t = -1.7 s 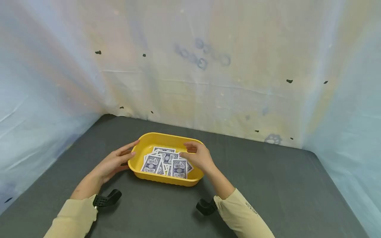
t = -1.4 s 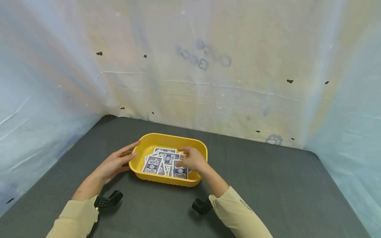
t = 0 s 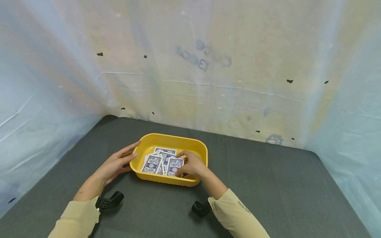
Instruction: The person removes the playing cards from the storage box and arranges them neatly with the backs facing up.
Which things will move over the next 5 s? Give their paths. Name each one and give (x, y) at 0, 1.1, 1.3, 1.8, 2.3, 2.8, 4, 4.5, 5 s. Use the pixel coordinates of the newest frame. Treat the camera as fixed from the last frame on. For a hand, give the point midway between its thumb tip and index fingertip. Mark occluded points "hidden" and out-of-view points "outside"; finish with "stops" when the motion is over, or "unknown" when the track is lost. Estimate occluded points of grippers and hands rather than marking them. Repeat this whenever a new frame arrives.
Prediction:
blue-backed playing card: (175, 167) (184, 149) (189, 145) (200, 142) (207, 142) (215, 142) (218, 147) stops
right hand: (173, 167) (185, 144) (190, 140) (201, 137) (210, 136) (218, 136) (222, 144) stops

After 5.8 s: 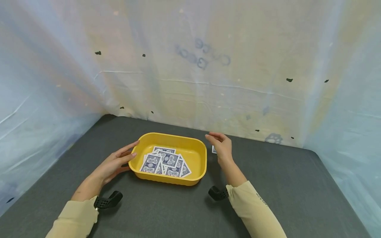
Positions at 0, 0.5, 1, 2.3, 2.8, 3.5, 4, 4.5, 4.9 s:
blue-backed playing card: (170, 159) (170, 159) (170, 159) (170, 160) (169, 160) (175, 152) (180, 152) (187, 149) (194, 148)
right hand: (206, 135) (191, 137) (173, 145) (167, 159) (169, 158) (177, 153) (183, 145) (188, 144) (195, 144)

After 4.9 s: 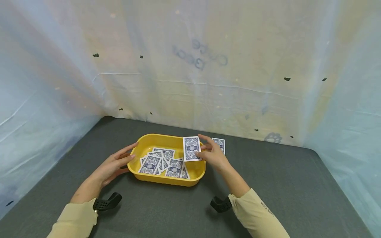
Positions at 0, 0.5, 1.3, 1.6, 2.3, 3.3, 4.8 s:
blue-backed playing card: (192, 149) (204, 145) (224, 142) (230, 142) (236, 146) (236, 148) (236, 149)
right hand: (194, 145) (207, 142) (228, 139) (234, 139) (240, 143) (236, 150) (228, 143)

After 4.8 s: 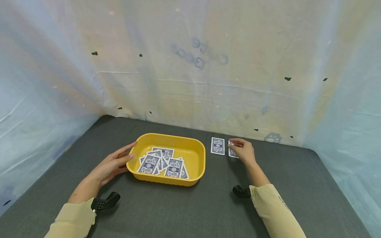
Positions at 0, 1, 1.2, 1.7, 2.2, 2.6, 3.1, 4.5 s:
right hand: (228, 143) (204, 138) (200, 139) (186, 143) (176, 150) (171, 156) (171, 163) (165, 164)

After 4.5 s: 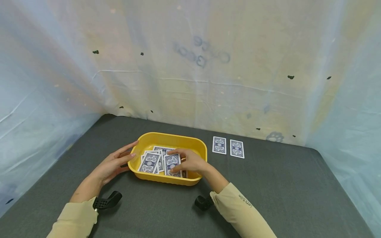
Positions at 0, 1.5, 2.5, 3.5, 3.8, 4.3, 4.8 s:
blue-backed playing card: (173, 165) (184, 149) (207, 147) (229, 147) (233, 148) (239, 149) (244, 147)
right hand: (166, 163) (180, 144) (203, 142) (228, 142) (233, 142) (240, 142) (249, 144)

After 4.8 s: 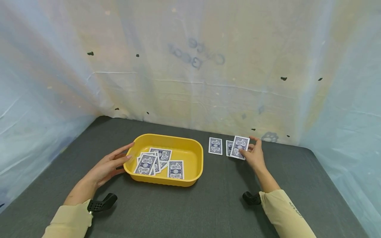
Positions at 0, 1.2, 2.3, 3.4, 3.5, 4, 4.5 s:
blue-backed playing card: (239, 147) (251, 150) stops
right hand: (244, 144) (256, 148) (255, 151) (252, 145) (251, 144) (241, 137) (227, 135)

